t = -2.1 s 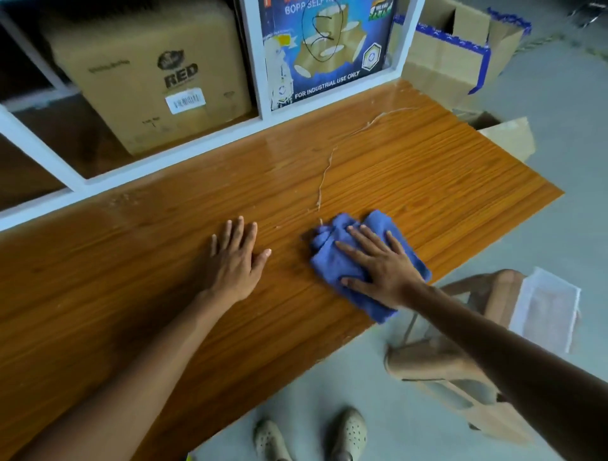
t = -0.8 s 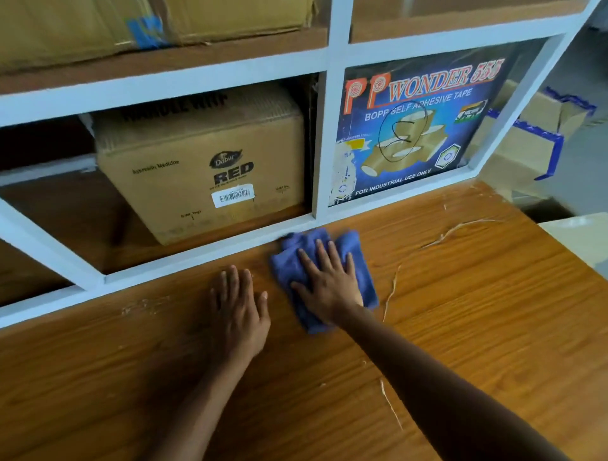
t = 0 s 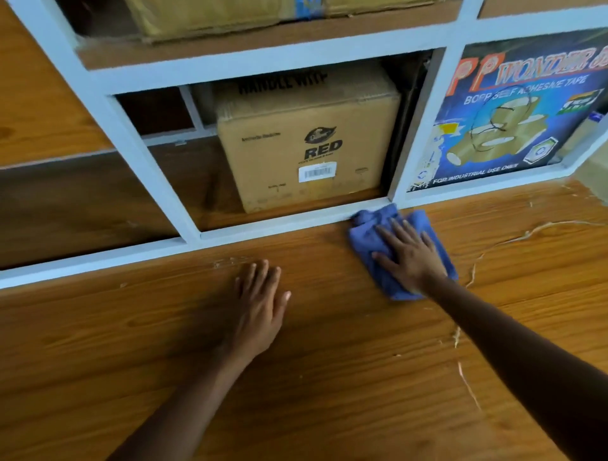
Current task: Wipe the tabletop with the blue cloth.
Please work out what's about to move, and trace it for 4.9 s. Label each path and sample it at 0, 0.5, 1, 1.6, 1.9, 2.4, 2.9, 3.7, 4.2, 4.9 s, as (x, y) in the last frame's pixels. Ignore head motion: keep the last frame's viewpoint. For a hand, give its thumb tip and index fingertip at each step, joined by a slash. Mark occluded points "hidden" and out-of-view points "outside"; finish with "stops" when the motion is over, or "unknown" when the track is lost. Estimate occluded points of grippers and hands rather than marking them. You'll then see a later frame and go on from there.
blue cloth: (401, 251) (303, 278) (224, 295) (319, 331) (293, 363) (316, 459) outside outside outside (270, 336)
left hand: (287, 292)/(277, 265) (178, 299)/(176, 273) (169, 298)/(172, 292) (193, 333)/(190, 294) (201, 344)/(193, 304) (194, 455)/(195, 385) outside outside/(117, 442) (108, 420)/(118, 371) (165, 302)/(154, 274)
right hand: (374, 252)/(380, 225) (279, 285)/(283, 253) (199, 306)/(204, 274) (286, 333)/(306, 293) (258, 361)/(286, 320) (272, 456)/(305, 399) outside outside outside/(263, 459) (238, 344)/(255, 299)

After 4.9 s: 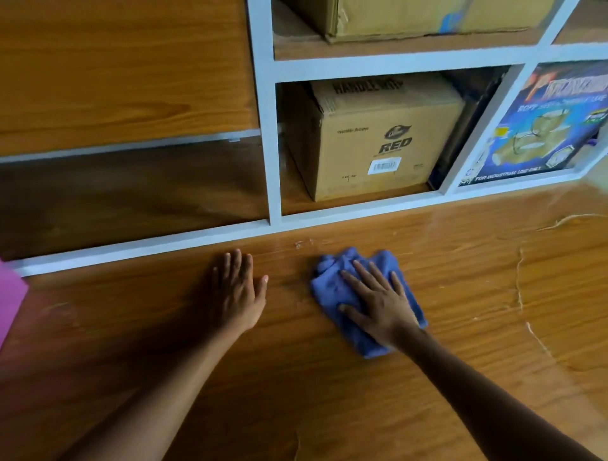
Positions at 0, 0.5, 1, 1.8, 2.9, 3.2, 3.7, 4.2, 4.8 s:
blue cloth: (369, 299) (299, 273) (263, 273) (277, 273) (219, 280) (85, 310) (83, 356) outside outside
left hand: (265, 273)/(248, 249) (252, 274)/(244, 264) (180, 290)/(174, 283) (126, 342)/(120, 314) (50, 388)/(55, 360) (31, 408)/(42, 369) (26, 460)/(30, 418) outside outside
right hand: (343, 305)/(345, 270) (272, 280)/(279, 246) (231, 277)/(247, 246) (250, 274)/(273, 249) (191, 281)/(212, 255) (55, 327)/(55, 296) (42, 382)/(57, 338) outside/(86, 453) outside

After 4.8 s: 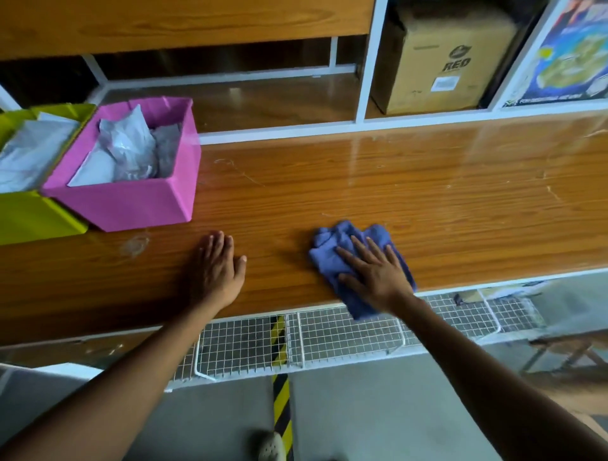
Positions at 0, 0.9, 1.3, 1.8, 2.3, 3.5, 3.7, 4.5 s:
blue cloth: (362, 267) (186, 290) (190, 263) (235, 232) (234, 173) (246, 272) (277, 257) (160, 277)
left hand: (243, 257)/(227, 239) (134, 276)/(144, 262) (131, 279)/(140, 267) (190, 249)/(193, 238) (192, 244)/(181, 229) (182, 276)/(185, 259) (146, 282)/(158, 253) (27, 302)/(48, 274)
right hand: (341, 274)/(341, 247) (158, 305)/(170, 274) (162, 267)/(184, 239) (211, 235)/(224, 211) (210, 178)/(217, 160) (221, 283)/(234, 250) (247, 255)/(273, 235) (130, 283)/(157, 253)

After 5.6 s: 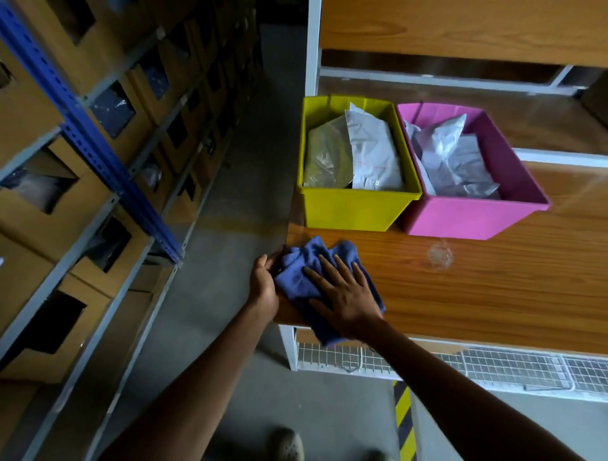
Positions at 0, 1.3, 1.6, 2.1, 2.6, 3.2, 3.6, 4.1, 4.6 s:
blue cloth: (327, 286) (472, 288) (504, 312) outside outside outside outside outside outside
left hand: (268, 257)/(288, 252) (371, 290)/(358, 266) (447, 298)/(437, 282) (581, 273)/(571, 249) (603, 242)/(583, 220) outside outside outside outside
right hand: (312, 298)/(309, 266) (451, 285)/(464, 263) (486, 314)/(491, 286) outside outside outside outside outside outside

